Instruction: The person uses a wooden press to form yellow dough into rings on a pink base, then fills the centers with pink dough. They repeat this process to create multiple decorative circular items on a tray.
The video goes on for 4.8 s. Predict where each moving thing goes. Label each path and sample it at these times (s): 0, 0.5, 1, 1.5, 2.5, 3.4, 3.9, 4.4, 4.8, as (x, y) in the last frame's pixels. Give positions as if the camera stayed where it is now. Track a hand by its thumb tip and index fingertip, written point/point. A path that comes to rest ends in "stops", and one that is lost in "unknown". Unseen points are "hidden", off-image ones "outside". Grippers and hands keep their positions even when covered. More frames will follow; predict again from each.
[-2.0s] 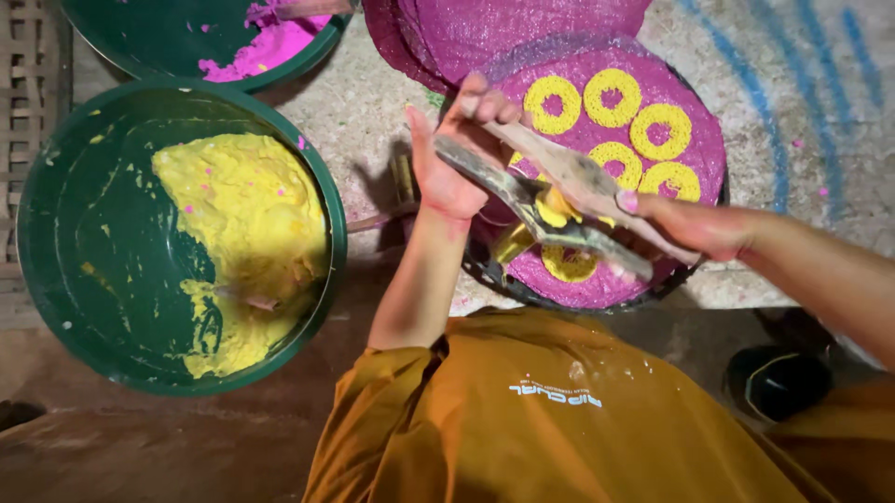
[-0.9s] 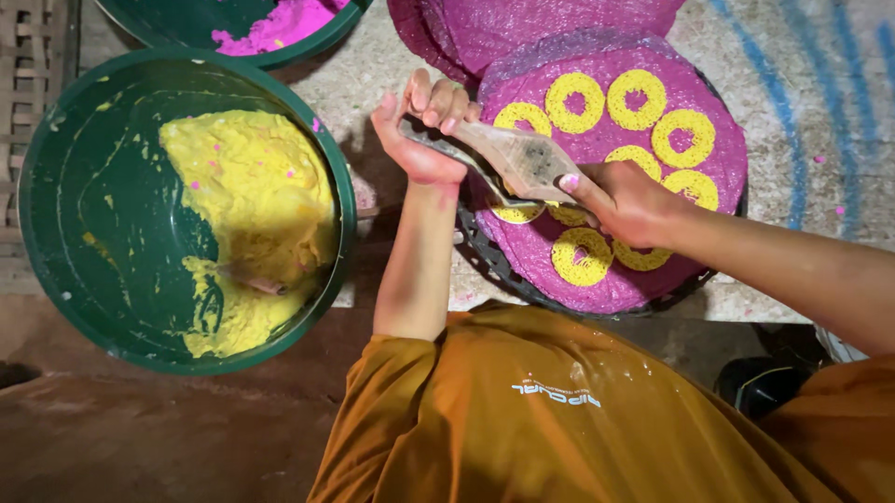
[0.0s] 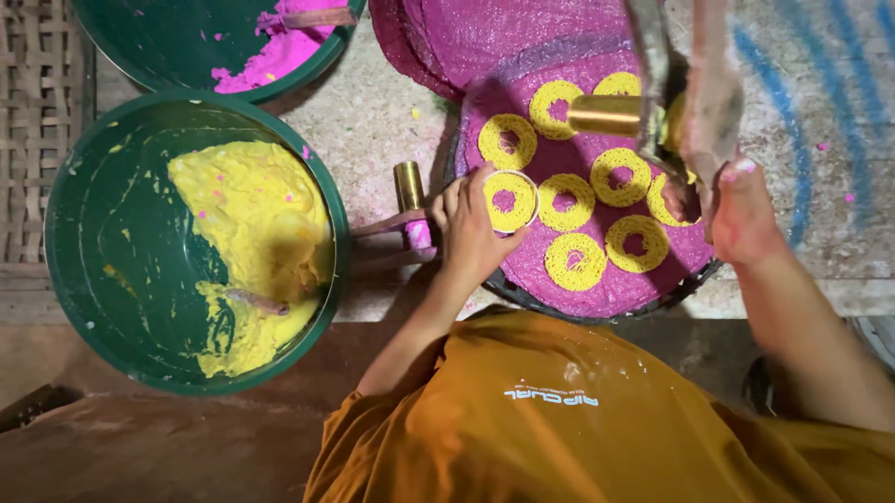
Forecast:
wooden press with brass nozzle and yellow dough: (681, 119) (782, 100) (763, 107) stops
wooden press with brass nozzle and pink dough: (414, 226) (414, 226) (414, 226) (380, 274) (535, 197) (590, 190) (593, 178) (576, 174) (544, 158)
thin white ring mold: (509, 201) (432, 314) (420, 287) stops
left hand: (529, 230)/(487, 163) (447, 335)/(417, 279) (393, 292)/(367, 280) (331, 338)/(336, 319) (354, 62)/(366, 28) (482, 139)/(449, 93) (362, 94)/(370, 88) (434, 93)/(476, 71) (428, 94)/(443, 89)
right hand: (744, 166)/(685, 156) (772, 154)/(813, 154) (518, 210)/(530, 160) (414, 311)/(366, 270) (623, 237)/(563, 226) (660, 198)/(606, 217) (669, 205)/(608, 209) (645, 183)/(611, 217) (603, 180)/(611, 224)

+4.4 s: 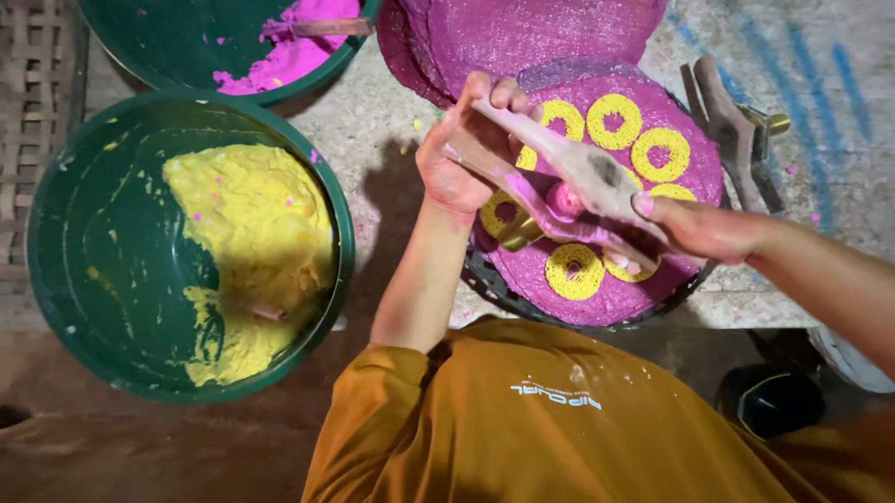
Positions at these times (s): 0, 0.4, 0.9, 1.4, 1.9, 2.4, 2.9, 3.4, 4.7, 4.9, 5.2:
wooden press with brass nozzle and pink dough: (573, 189) (546, 177) (546, 165) (540, 135) (583, 162) (598, 184) (624, 242) (636, 255) (665, 195) (642, 174) (650, 168)
left hand: (441, 111)/(481, 92) (431, 112)/(446, 108) (427, 79)/(450, 79) (431, 51)/(453, 61) (464, 75)/(482, 76) (493, 96)/(512, 110) (522, 148)/(538, 159) (536, 157)/(553, 175) (581, 82)/(592, 104) (555, 69)/(566, 92) (556, 69)/(568, 90)
right hand: (633, 201)/(601, 233) (595, 197)/(601, 239) (596, 178)/(587, 219) (583, 155)/(576, 175) (632, 180)/(598, 203) (641, 207)/(646, 244) (676, 272)/(667, 317) (677, 284)/(675, 318) (706, 228)/(693, 246) (683, 207)/(676, 199) (686, 196)/(682, 198)

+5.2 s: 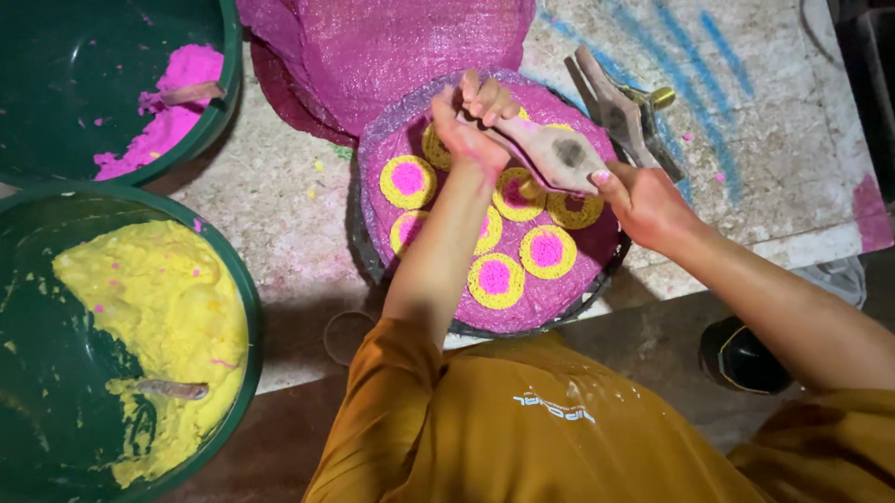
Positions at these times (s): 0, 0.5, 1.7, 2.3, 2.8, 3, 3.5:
wooden press with brass nozzle and pink dough: (557, 156) (578, 142) (154, 494) (127, 302) (87, 242) (58, 253) outside
left hand: (447, 82)/(463, 99) (497, 141)/(513, 150) outside (160, 365)/(167, 350) (118, 299)/(129, 287) (91, 304)/(74, 277) (82, 306)/(65, 271)
right hand: (592, 176)/(592, 179) (620, 167)/(609, 182) (254, 471)/(255, 423) (59, 314)/outside outside outside outside

